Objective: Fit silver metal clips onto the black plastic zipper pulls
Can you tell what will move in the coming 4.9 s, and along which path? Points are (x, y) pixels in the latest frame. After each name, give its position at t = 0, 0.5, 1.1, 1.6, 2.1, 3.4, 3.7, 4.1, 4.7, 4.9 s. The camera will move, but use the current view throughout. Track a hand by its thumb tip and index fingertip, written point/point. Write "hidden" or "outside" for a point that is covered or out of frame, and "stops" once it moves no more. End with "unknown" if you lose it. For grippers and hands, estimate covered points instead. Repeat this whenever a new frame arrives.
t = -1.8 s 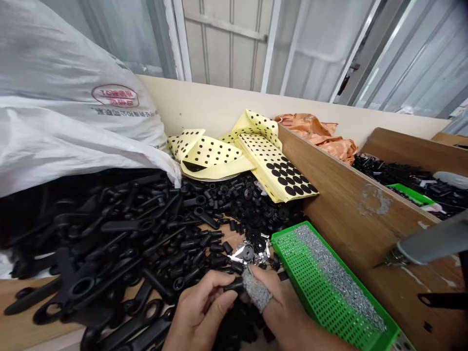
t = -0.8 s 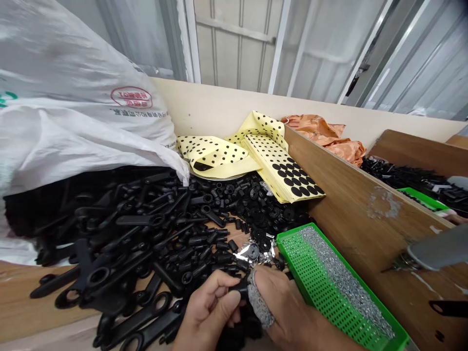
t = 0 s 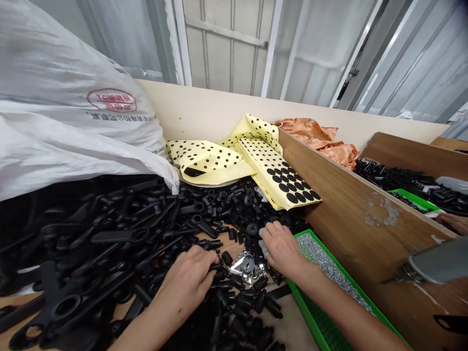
small black plastic cylindrical part: hidden hidden hidden (236, 229) (249, 261) (240, 295) (235, 302) (237, 312) (226, 284) (216, 264)
left hand: (209, 269)/(216, 271) (228, 240)/(234, 243) (230, 236)/(235, 235) (229, 234)/(239, 229) (249, 265)/(254, 254) (236, 298)/(241, 298) (232, 310)/(243, 307) (233, 309)/(238, 316) (225, 287)/(233, 285) (213, 267)/(220, 265)
right hand: (272, 246)/(265, 241) (271, 243)/(265, 240) (269, 240)/(264, 238) (281, 239)/(274, 239) (270, 262)/(266, 268) (256, 314)/(250, 317) (257, 313)/(249, 314) (250, 330)/(251, 332) (251, 293)/(245, 305) (259, 259)/(249, 257)

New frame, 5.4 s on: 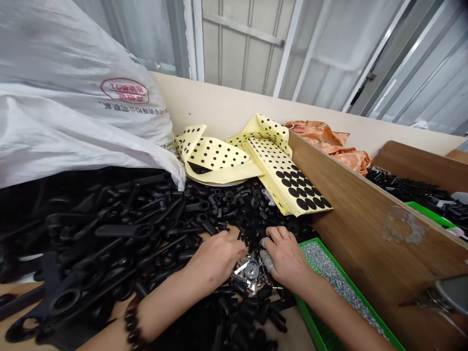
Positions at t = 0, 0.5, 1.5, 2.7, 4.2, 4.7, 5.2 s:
small black plastic cylindrical part: hidden hidden (228, 235) (240, 294) (239, 322) (233, 336) (234, 342)
left hand: (237, 253)/(241, 261) (250, 243)/(255, 248) (225, 230)/(227, 233) (244, 301)/(250, 296) (237, 332)/(245, 317) (227, 350)/(244, 329) (232, 339)/(239, 333)
right hand: (275, 258)/(265, 250) (283, 264)/(272, 253) (259, 251)/(256, 248) (277, 307)/(255, 301) (259, 332)/(256, 331) (258, 341)/(246, 340) outside

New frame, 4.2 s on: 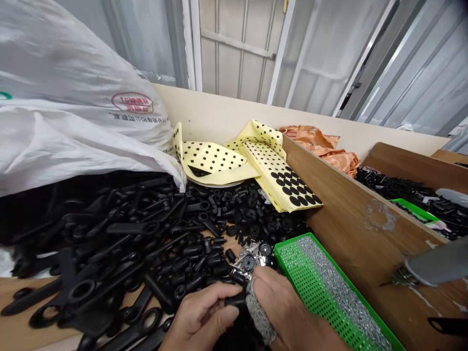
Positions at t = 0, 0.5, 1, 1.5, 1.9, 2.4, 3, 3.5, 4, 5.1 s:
small black plastic cylindrical part: (237, 301) (232, 310) (233, 318) (231, 316) (233, 320) (222, 288) (216, 248) hidden hidden hidden
left hand: (236, 308)/(242, 297) (227, 323)/(241, 303) (231, 312)/(238, 311) (229, 320)/(237, 307) (229, 332)/(243, 315) (220, 294)/(227, 287) (215, 251)/(222, 248) (254, 213)/(260, 218) (240, 214)/(244, 220) (266, 247)/(267, 244)
right hand: (255, 309)/(252, 308) (254, 315)/(243, 314) (253, 332)/(252, 333) (256, 338)/(250, 334) (260, 333)/(246, 299) (252, 287)/(244, 297) (240, 245)/(240, 246) (237, 242)/(236, 242) (272, 238)/(264, 239) (286, 247)/(284, 250)

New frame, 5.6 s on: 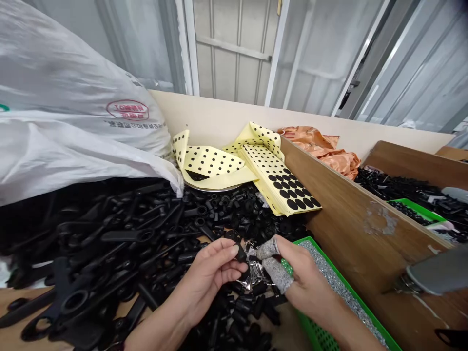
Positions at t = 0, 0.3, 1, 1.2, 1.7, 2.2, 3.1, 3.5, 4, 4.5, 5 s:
small black plastic cylindrical part: (241, 254) (241, 271) (237, 276) (237, 284) (236, 292) (234, 300) (230, 307) (227, 314) (226, 314) (223, 316) (223, 320)
left hand: (241, 250)/(238, 251) (244, 282)/(248, 265) (240, 285)/(244, 269) (240, 293)/(248, 281) (239, 298)/(241, 289) (236, 306)/(241, 297) (232, 310)/(238, 308) (225, 320)/(236, 312) (220, 320)/(232, 312) (224, 317)/(231, 312) (221, 326)/(231, 319)
right hand: (275, 267)/(275, 272) (267, 269)/(277, 278) (267, 280)/(264, 284) (277, 302)/(259, 295) (258, 309)/(254, 313) (257, 313)/(258, 322) (254, 325)/(252, 330) (253, 335)/(245, 328) (244, 312)/(242, 329) (242, 334)/(247, 338) (239, 319)/(242, 337)

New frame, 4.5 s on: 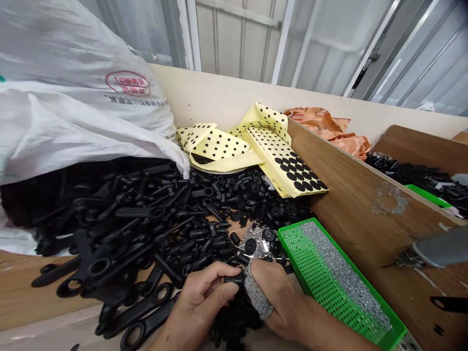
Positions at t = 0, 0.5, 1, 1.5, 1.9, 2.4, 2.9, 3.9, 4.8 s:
small black plastic cylindrical part: (235, 281) (234, 284) (233, 280) (231, 285) (234, 284) (236, 284) (236, 285) (233, 288) (218, 224)
left hand: (236, 281)/(241, 278) (233, 289)/(243, 283) (229, 283)/(237, 273) (228, 292)/(236, 285) (231, 289)/(236, 281) (231, 290)/(239, 284) (234, 288)/(241, 285) (231, 293)/(236, 282) (216, 227)/(220, 226)
right hand: (252, 295)/(257, 299) (249, 284)/(253, 298) (250, 287)/(252, 295) (251, 285)/(253, 298) (252, 296)/(262, 302) (255, 295)/(261, 300) (253, 296)/(259, 299) (252, 298)/(258, 302) (245, 231)/(241, 229)

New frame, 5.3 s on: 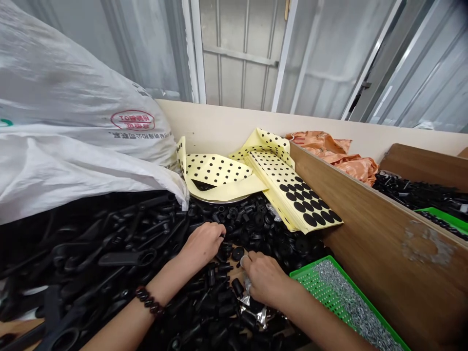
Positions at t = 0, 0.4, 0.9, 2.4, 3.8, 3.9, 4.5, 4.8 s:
small black plastic cylindrical part: hidden hidden (234, 228) (254, 313) outside outside outside outside
left hand: (219, 237)/(225, 238) (230, 235)/(235, 236) (233, 232)/(235, 230) (251, 312)/(254, 310) (261, 349)/(262, 341) outside/(261, 342) outside outside
right hand: (251, 279)/(244, 268) (248, 284)/(240, 265) (254, 280)/(245, 266) (276, 336)/(274, 341) outside outside outside outside

